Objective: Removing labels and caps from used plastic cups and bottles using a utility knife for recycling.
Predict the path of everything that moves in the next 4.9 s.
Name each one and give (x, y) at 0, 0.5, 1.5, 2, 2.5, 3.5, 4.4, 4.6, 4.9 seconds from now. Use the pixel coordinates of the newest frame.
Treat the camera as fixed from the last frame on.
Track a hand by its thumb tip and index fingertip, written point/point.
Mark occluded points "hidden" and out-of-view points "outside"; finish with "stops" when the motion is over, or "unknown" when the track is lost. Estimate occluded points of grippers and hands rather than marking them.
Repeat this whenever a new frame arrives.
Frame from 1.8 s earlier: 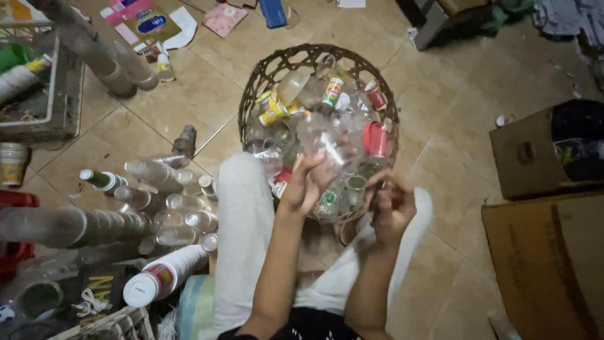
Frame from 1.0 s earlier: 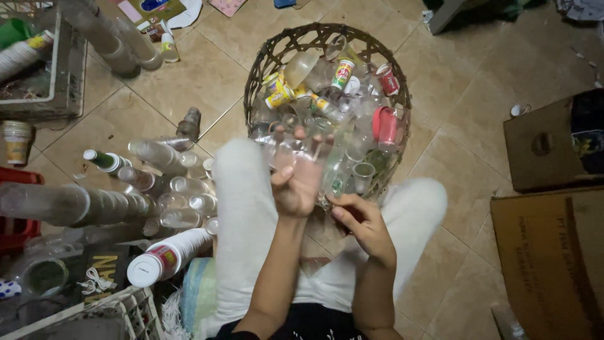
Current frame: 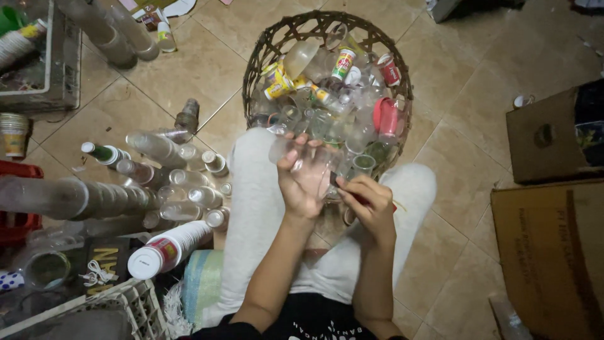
clear plastic cup: (306, 164) (314, 160) (312, 165) (321, 156) (315, 155) (325, 169) (313, 159) (309, 173) (313, 181)
red utility knife: (362, 196) (365, 190) (373, 194) (367, 200) (369, 192) (378, 191) (370, 207) (365, 206) (371, 211)
left hand: (291, 151)/(288, 135) (297, 146)/(307, 135) (303, 148)/(310, 138) (312, 157)/(319, 130) (310, 147)/(317, 132) (321, 147)/(334, 145) (323, 154)/(304, 127) (320, 161)/(282, 146) (328, 166)/(289, 154)
right hand: (338, 191)/(339, 188) (347, 184)/(347, 179) (348, 182)/(353, 184) (345, 198)/(352, 198) (345, 185)/(351, 188) (354, 176)/(359, 180) (349, 204)/(353, 202) (344, 202)/(347, 201) (350, 208)/(352, 209)

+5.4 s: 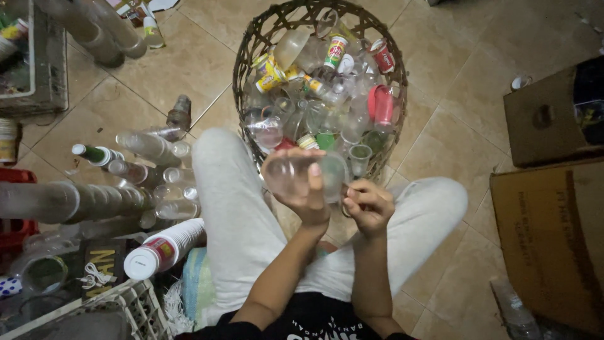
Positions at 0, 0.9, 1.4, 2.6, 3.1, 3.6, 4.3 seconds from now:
left hand: (318, 162)/(282, 150) (324, 168)/(293, 149) (329, 171)/(294, 151) (309, 170)/(279, 149) (317, 159)/(274, 146) (318, 160)/(269, 147) (320, 162)/(271, 150)

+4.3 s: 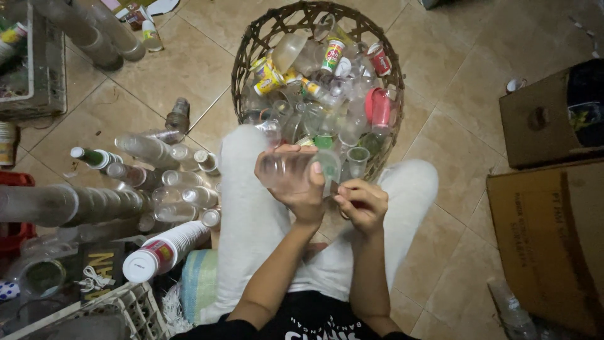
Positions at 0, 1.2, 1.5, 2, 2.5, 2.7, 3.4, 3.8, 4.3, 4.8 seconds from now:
clear plastic cup: (299, 174) (309, 182) (313, 186) (309, 181) (306, 166) (295, 169) (301, 174) (302, 173) (309, 172) (320, 170)
red utility knife: (355, 199) (367, 201) (373, 201) (370, 201) (363, 196) (354, 199) (363, 203) (365, 203) (366, 199) (366, 198)
left hand: (318, 161)/(269, 149) (336, 178)/(285, 158) (341, 182)/(296, 160) (337, 182)/(290, 158) (308, 177)/(281, 136) (318, 161)/(260, 145) (316, 162)/(272, 146) (322, 163)/(275, 147) (328, 164)/(287, 147) (321, 153)/(302, 142)
right hand: (335, 196)/(339, 197) (346, 194)/(349, 197) (354, 191)/(358, 195) (347, 197)/(354, 201) (342, 190)/(342, 179) (334, 194)/(333, 185) (339, 200)/(343, 195) (344, 200)/(346, 196) (347, 192)/(349, 191) (346, 192)/(351, 194)

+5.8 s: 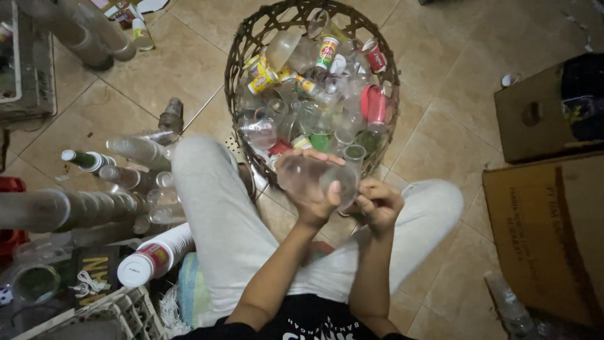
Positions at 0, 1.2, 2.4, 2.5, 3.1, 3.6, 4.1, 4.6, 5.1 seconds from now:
clear plastic cup: (317, 180) (305, 170) (307, 163) (307, 162) (340, 155) (347, 161) (328, 173) (311, 183) (299, 193)
red utility knife: (375, 202) (346, 209) (350, 206) (350, 209) (378, 198) (367, 196) (368, 207) (369, 207) (359, 211)
left hand: (344, 181)/(300, 151) (335, 171)/(280, 155) (339, 167)/(297, 162) (321, 177)/(275, 147) (342, 144)/(347, 140) (352, 150)/(361, 158) (350, 173)/(320, 156) (345, 178)/(292, 160) (338, 191)/(257, 180)
right hand: (357, 196)/(359, 193) (351, 190)/(345, 163) (357, 182)/(350, 164) (351, 186)/(345, 165) (361, 193)/(360, 183) (346, 202)/(343, 198) (350, 202)/(348, 193) (351, 205)/(349, 197) (338, 211)/(333, 205)

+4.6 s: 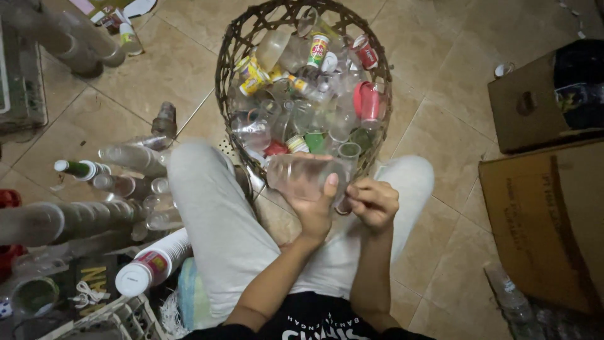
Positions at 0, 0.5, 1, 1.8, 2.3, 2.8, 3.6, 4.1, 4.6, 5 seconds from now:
clear plastic cup: (307, 179) (294, 191) (292, 188) (292, 182) (289, 180) (301, 183) (294, 171) (290, 172) (297, 172) (297, 179)
red utility knife: (366, 201) (356, 205) (357, 206) (351, 201) (350, 198) (361, 198) (350, 201) (353, 200) stops
left hand: (340, 173)/(286, 157) (334, 187)/(251, 180) (318, 185)/(259, 165) (315, 172)/(258, 160) (304, 173)/(265, 158) (321, 186)/(276, 154) (319, 164)/(266, 145) (308, 170)/(303, 153) (316, 175)/(276, 139) (323, 188)/(276, 147)
right hand: (348, 200)/(345, 192) (335, 207)/(330, 201) (333, 208)/(336, 195) (334, 196)/(337, 193) (330, 195)/(335, 199) (345, 191)/(349, 195) (329, 194)/(334, 198) (330, 196)/(335, 197) (335, 196)/(340, 197) (336, 196)/(342, 199)

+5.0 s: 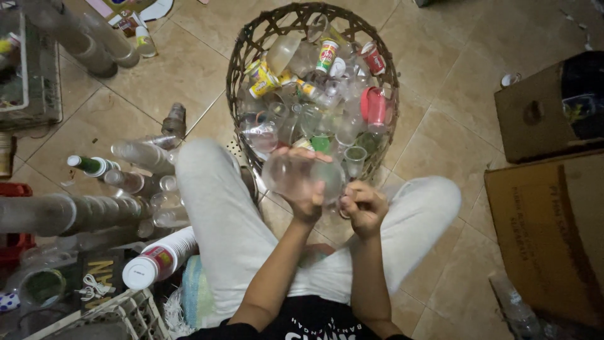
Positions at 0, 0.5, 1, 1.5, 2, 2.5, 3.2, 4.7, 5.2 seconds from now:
clear plastic cup: (304, 178) (306, 181) (316, 167) (305, 172) (306, 173) (317, 179) (313, 179) (308, 178) (322, 186)
red utility knife: (361, 203) (365, 204) (366, 201) (359, 200) (362, 199) (370, 199) (369, 201) (365, 201) (375, 204)
left hand: (329, 188)/(284, 146) (332, 191)/(286, 159) (322, 206)/(296, 129) (332, 173)/(292, 144) (330, 173)/(294, 143) (341, 189)/(311, 152) (336, 192)/(309, 151) (334, 185)/(303, 149) (346, 199)/(322, 159)
right hand: (341, 197)/(347, 201) (346, 202)/(357, 208) (350, 192)/(354, 193) (340, 192)/(345, 194) (340, 197)/(348, 197) (351, 193)/(356, 201) (348, 197)/(356, 205) (346, 194)/(352, 205) (361, 198)/(363, 205)

